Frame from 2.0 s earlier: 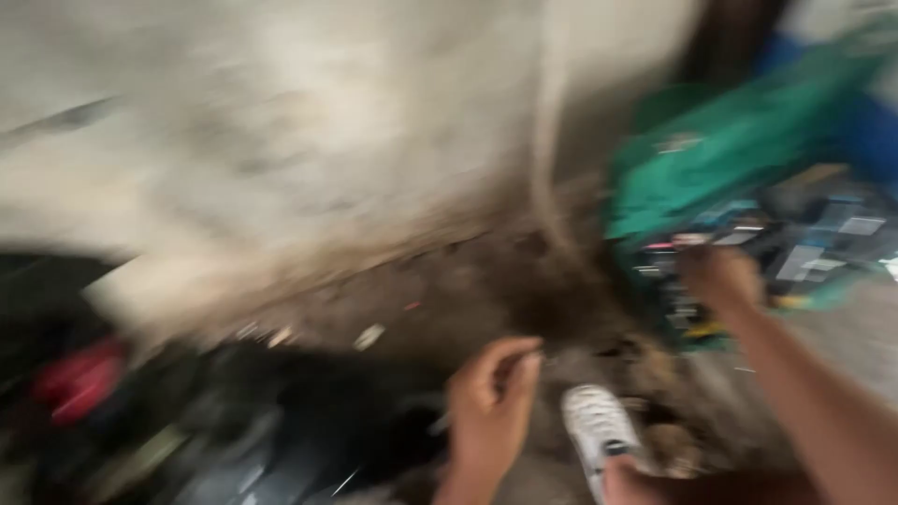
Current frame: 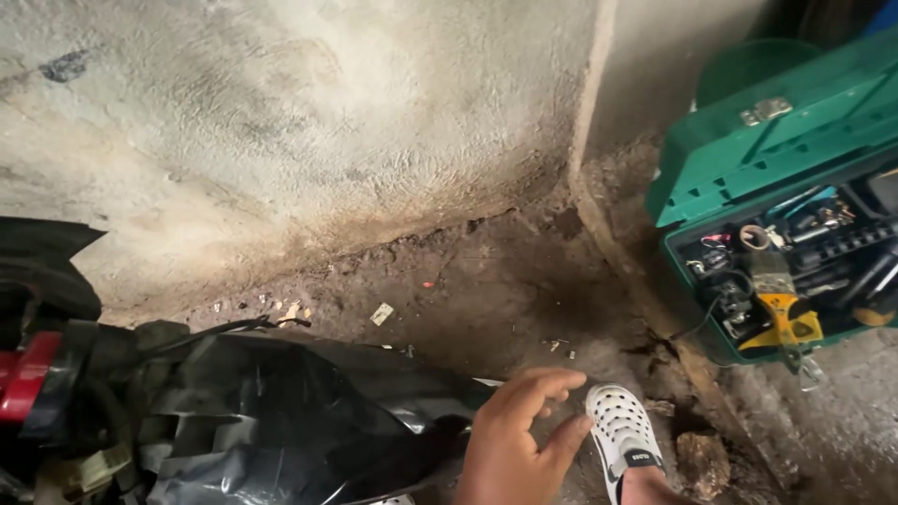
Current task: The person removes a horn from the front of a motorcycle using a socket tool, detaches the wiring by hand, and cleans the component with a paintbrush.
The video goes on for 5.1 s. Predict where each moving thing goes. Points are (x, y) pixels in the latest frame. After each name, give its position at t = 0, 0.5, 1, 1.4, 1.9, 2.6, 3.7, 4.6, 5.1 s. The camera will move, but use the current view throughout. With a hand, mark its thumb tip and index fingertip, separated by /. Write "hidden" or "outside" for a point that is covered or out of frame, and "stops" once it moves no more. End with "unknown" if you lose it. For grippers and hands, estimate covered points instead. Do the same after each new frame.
L-shaped metal socket wrench: hidden hidden hidden (226, 439) outside (16, 467) (16, 490) outside outside
left hand: (585, 422)/(577, 377) (557, 443)/(544, 395) (372, 424)/(341, 403) outside outside outside outside outside outside

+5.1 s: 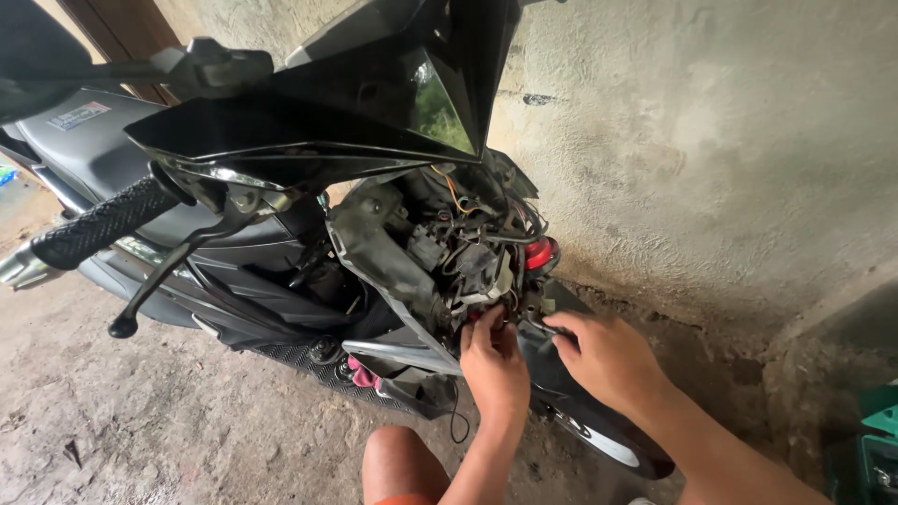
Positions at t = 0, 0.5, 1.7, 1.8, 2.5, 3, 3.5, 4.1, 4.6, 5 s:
L-shaped metal socket wrench: (547, 327) (540, 320) (511, 318) (513, 316) (536, 325) (516, 320) (521, 328) (532, 327) (524, 325) (504, 329)
left hand: (508, 325)/(500, 308) (507, 311)/(496, 318) (492, 318)/(495, 320) (489, 316)/(494, 320) (488, 312)/(498, 311) (489, 309)/(501, 316) (494, 331)/(477, 322) (512, 322)/(470, 301) (511, 321)/(475, 309) (505, 325)/(472, 314)
right hand: (555, 342)/(548, 319) (553, 327)/(546, 314) (526, 319)/(523, 315) (524, 318)/(523, 310) (530, 323)/(512, 313) (529, 337)/(512, 316) (528, 332)/(514, 330) (526, 324)/(504, 338) (523, 321)/(506, 332) (503, 332)/(493, 332)

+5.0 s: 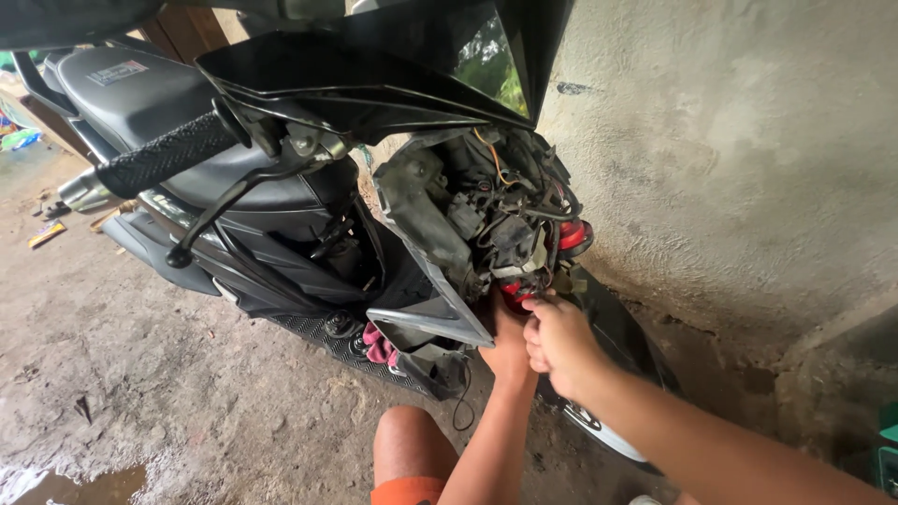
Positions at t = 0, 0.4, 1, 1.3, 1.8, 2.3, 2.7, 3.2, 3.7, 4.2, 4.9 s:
L-shaped metal socket wrench: (540, 302) (544, 298) (553, 326) (558, 341) (544, 370) (587, 325) (568, 314) (569, 312) (544, 303) stops
left hand: (539, 300)/(505, 288) (535, 308)/(504, 288) (528, 319)/(498, 295) (534, 322)/(497, 294) (558, 362)/(539, 333) (564, 313)/(559, 304) (557, 300)/(561, 299) (562, 300)/(560, 301) (546, 286)/(536, 270) (541, 272)/(532, 248) (539, 271)/(530, 247)
right hand: (540, 304)/(528, 305) (540, 306)/(527, 307) (536, 305)/(525, 305) (553, 317)/(545, 329) (558, 342)/(545, 346) (609, 326)/(599, 326) (581, 334)/(576, 337) (574, 323)/(575, 333) (561, 316)/(553, 325) (563, 301)/(555, 317) (545, 309)/(555, 317)

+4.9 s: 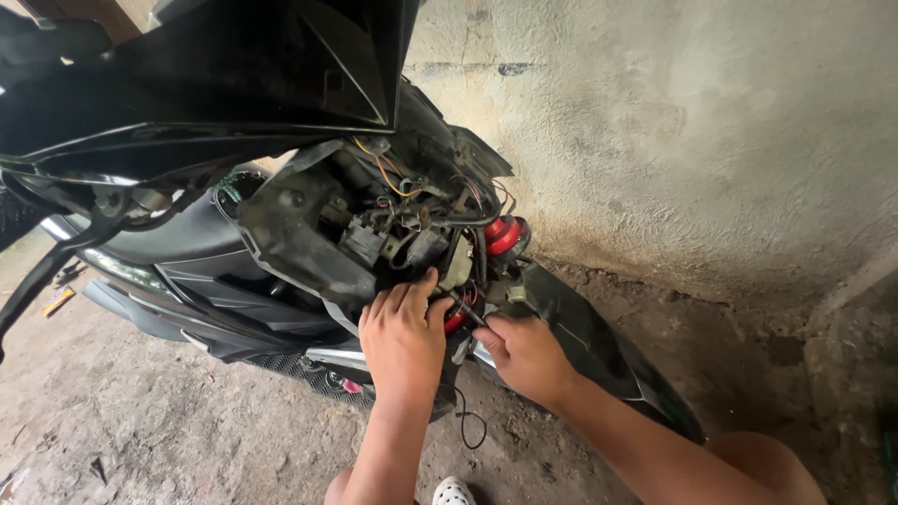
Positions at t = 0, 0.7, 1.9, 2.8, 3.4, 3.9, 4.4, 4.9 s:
L-shaped metal socket wrench: (476, 318) (476, 319) (483, 322) (553, 335) (502, 356) (473, 365) (497, 346) (509, 324)
left hand: (447, 296)/(430, 271) (445, 299)/(430, 272) (445, 296)/(430, 272) (433, 298)/(428, 269) (453, 339)/(434, 281) (480, 376)/(470, 358) (492, 353)/(488, 324) (494, 343)/(498, 306)
right hand: (478, 332)/(494, 338) (474, 335)/(487, 339) (494, 315)/(498, 338) (538, 303)/(526, 300) (481, 316)/(489, 321) (488, 314)/(490, 321) (498, 305)/(497, 311) (479, 320)/(477, 308)

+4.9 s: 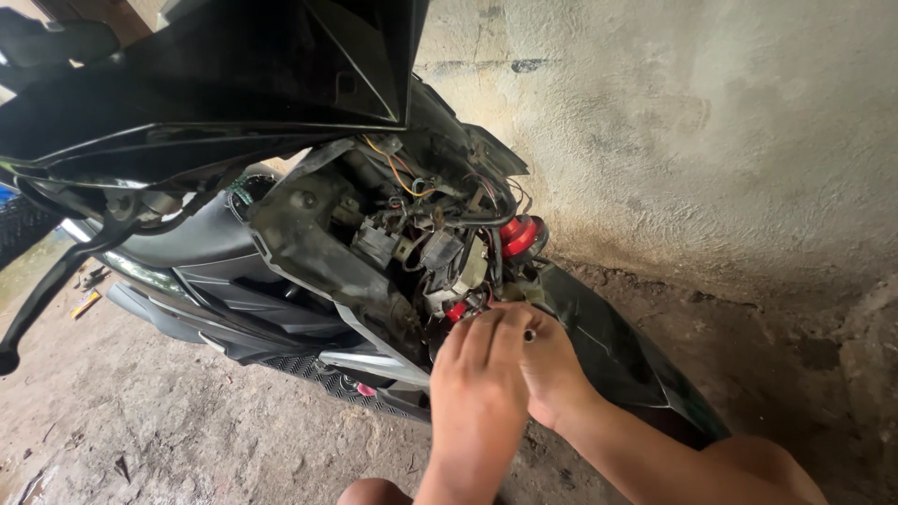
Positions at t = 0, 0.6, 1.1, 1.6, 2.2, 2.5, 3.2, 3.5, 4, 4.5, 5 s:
L-shaped metal socket wrench: (525, 331) (529, 299) (515, 290) (521, 299) (518, 285) (518, 279) (517, 288) (518, 289) (517, 299) (508, 314) (518, 296)
left hand: (509, 351)/(513, 313) (526, 340)/(517, 301) (465, 339)/(419, 288) (478, 319)/(430, 285) (475, 314)/(430, 287) (474, 311)/(430, 287) (482, 326)/(431, 302) (485, 354)/(446, 336) (477, 356)/(449, 339) stops
right hand: (493, 327)/(491, 315) (496, 328)/(489, 310) (489, 311)/(488, 300) (489, 303)/(486, 291) (493, 302)/(493, 298) (503, 290)/(496, 283) (535, 274)/(525, 276) (545, 270)/(531, 274) (536, 288)/(530, 286) (529, 315)/(518, 311) (551, 276)/(535, 281)

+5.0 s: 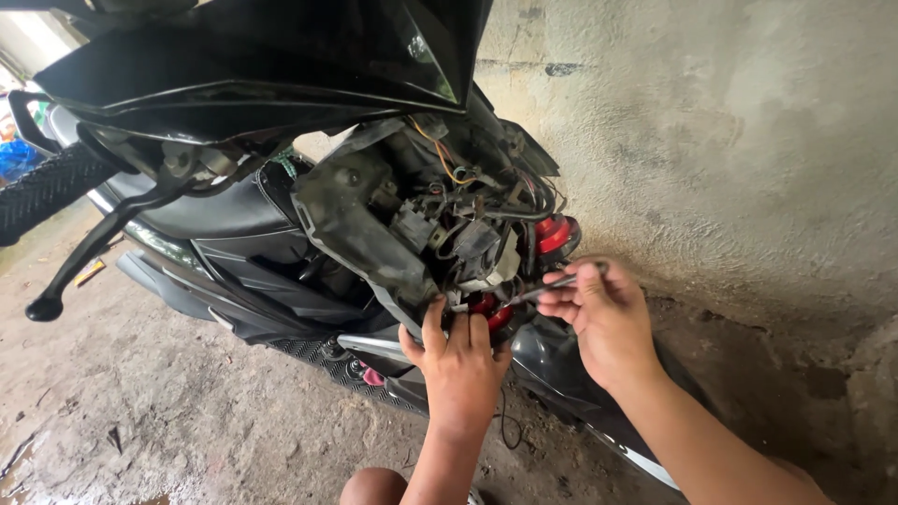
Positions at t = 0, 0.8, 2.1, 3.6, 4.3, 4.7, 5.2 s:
L-shaped metal socket wrench: (551, 286) (552, 288) (600, 295) (556, 281) (542, 307) (556, 286) (551, 282)
right hand: (588, 268)/(570, 272) (591, 271)/(573, 274) (644, 279)/(625, 285) (590, 267)/(575, 268) (569, 318)/(561, 316) (590, 273)/(577, 272) (589, 263)/(573, 263)

